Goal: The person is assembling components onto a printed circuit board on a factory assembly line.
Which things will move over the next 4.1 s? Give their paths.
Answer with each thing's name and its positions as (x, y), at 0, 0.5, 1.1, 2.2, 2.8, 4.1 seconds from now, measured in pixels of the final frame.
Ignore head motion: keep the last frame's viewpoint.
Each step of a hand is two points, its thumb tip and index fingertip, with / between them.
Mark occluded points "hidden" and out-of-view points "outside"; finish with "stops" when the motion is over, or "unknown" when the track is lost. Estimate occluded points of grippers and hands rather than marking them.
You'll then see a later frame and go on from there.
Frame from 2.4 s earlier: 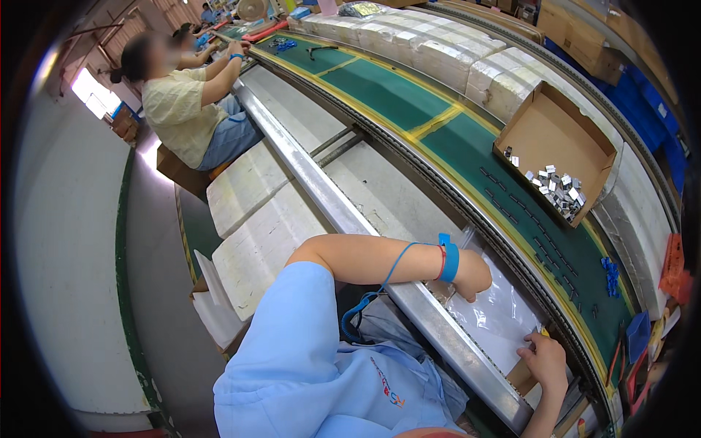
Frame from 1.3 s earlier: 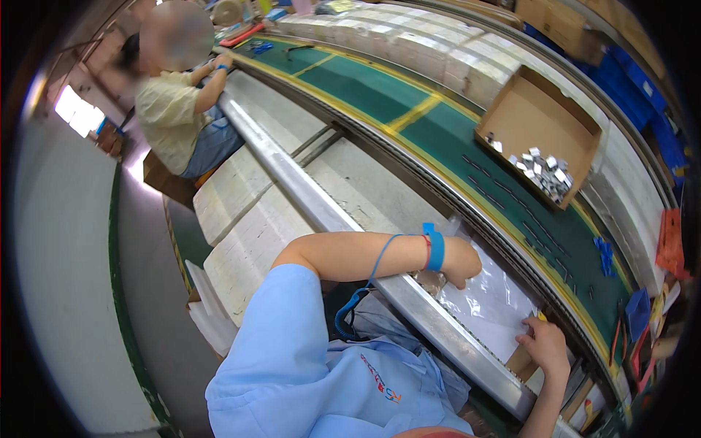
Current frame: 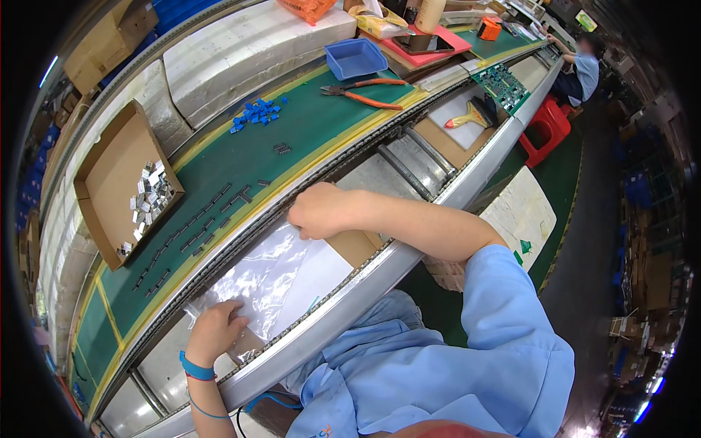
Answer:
left hand: (244, 323)/(239, 308) (243, 323)/(238, 307) (244, 322)/(239, 307) (243, 325)/(238, 308) (249, 318)/(242, 302) (257, 309)/(247, 299)
right hand: (308, 237)/(309, 226) (304, 288)/(309, 267) (261, 237)/(273, 238) (259, 229)/(262, 232) (262, 223)/(262, 227) (269, 211)/(273, 214)

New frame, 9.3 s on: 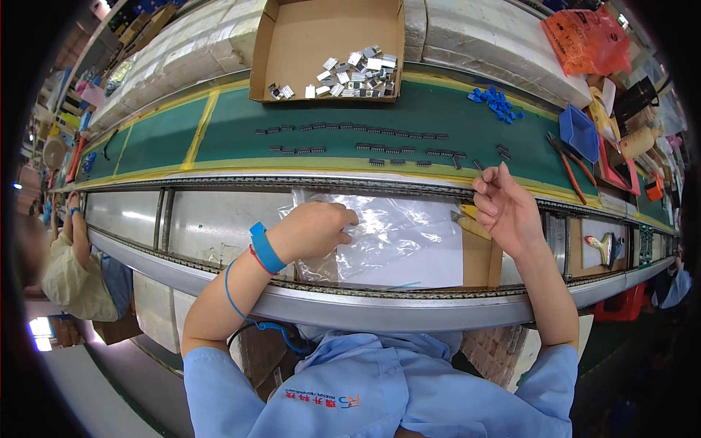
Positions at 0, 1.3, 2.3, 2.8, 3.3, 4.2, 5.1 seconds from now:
left hand: (347, 241)/(352, 225) (362, 240)/(359, 226) stops
right hand: (507, 164)/(491, 181) (491, 171)/(481, 183) (487, 178)/(478, 188) unknown

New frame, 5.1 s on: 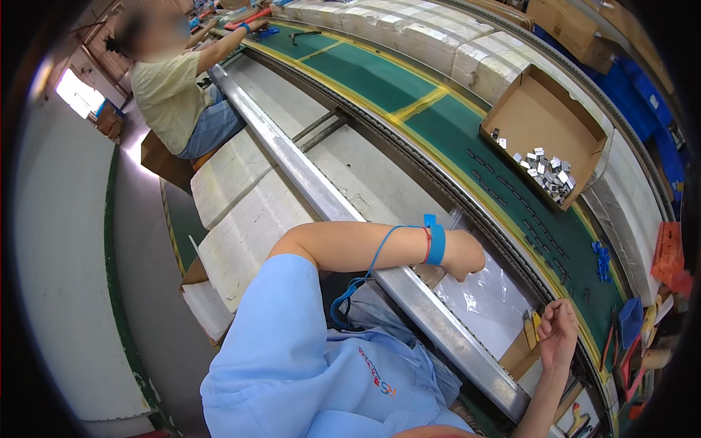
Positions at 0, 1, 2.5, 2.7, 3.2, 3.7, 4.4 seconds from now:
right hand: (565, 303)/(556, 308) (550, 300)/(540, 301) (557, 307)/(547, 313) stops

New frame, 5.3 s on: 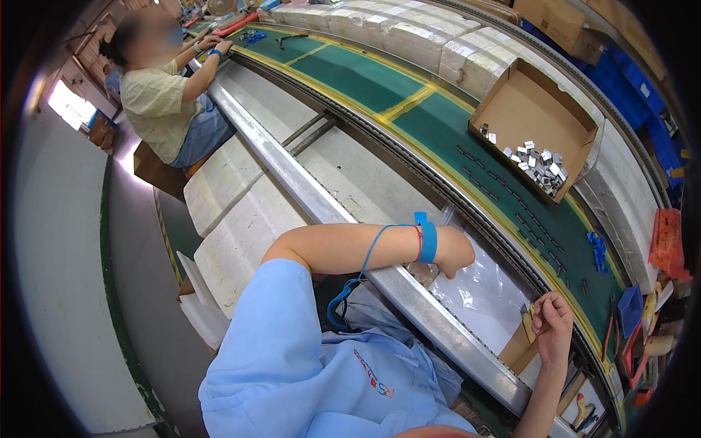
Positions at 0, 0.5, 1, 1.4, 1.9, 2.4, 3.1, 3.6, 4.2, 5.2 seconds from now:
left hand: (447, 277)/(450, 265) (445, 277)/(449, 264) (444, 277)/(448, 265) (450, 275)/(460, 263) (445, 278)/(459, 269) (445, 277)/(456, 268) (438, 272)/(450, 264) (443, 275)/(454, 262) (447, 273)/(450, 262) (477, 248)/(465, 257)
right hand: (550, 300)/(544, 304) (549, 300)/(542, 304) (547, 300)/(542, 304) (595, 301)/(586, 296) (646, 346)/(646, 330) (614, 313)/(625, 312) (612, 278)/(614, 277) (620, 280)/(622, 271) (622, 282)/(622, 272) (523, 295)/(525, 275)

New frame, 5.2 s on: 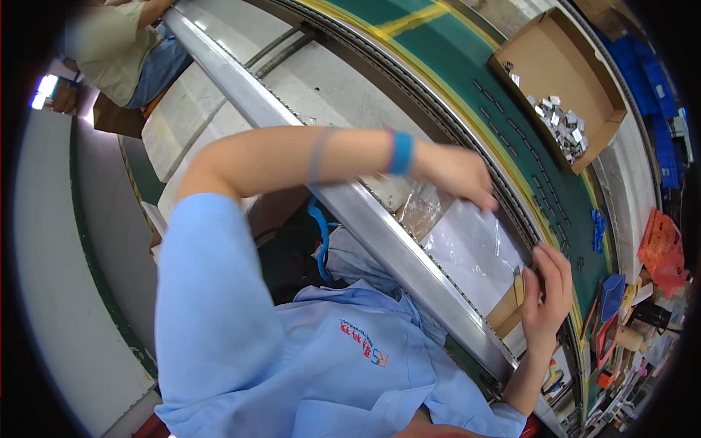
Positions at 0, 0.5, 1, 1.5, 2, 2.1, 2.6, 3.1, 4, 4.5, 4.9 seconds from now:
small black and green electronic components: hidden hidden hidden hidden (379, 161) (382, 171) (383, 195) (343, 170) hidden hidden hidden
left hand: (488, 205)/(470, 211) (314, 91)/(311, 82) (320, 94)/(316, 86) (352, 72)/(349, 80) (371, 120)/(410, 150) (372, 126)/(415, 160) (375, 142)/(418, 178) (334, 135)/(375, 149) (176, 266)/(176, 260) (145, 256)/(153, 258) (113, 210)/(110, 208)
right hand: (531, 271)/(539, 252) (508, 282)/(517, 259) (514, 276)/(523, 258) (512, 273)/(516, 261) (502, 268)/(504, 257) (502, 267)/(503, 257) (501, 267)/(502, 257) (498, 271)/(499, 261) (492, 271)/(491, 262) (494, 270)/(494, 261) (482, 282)/(483, 270)

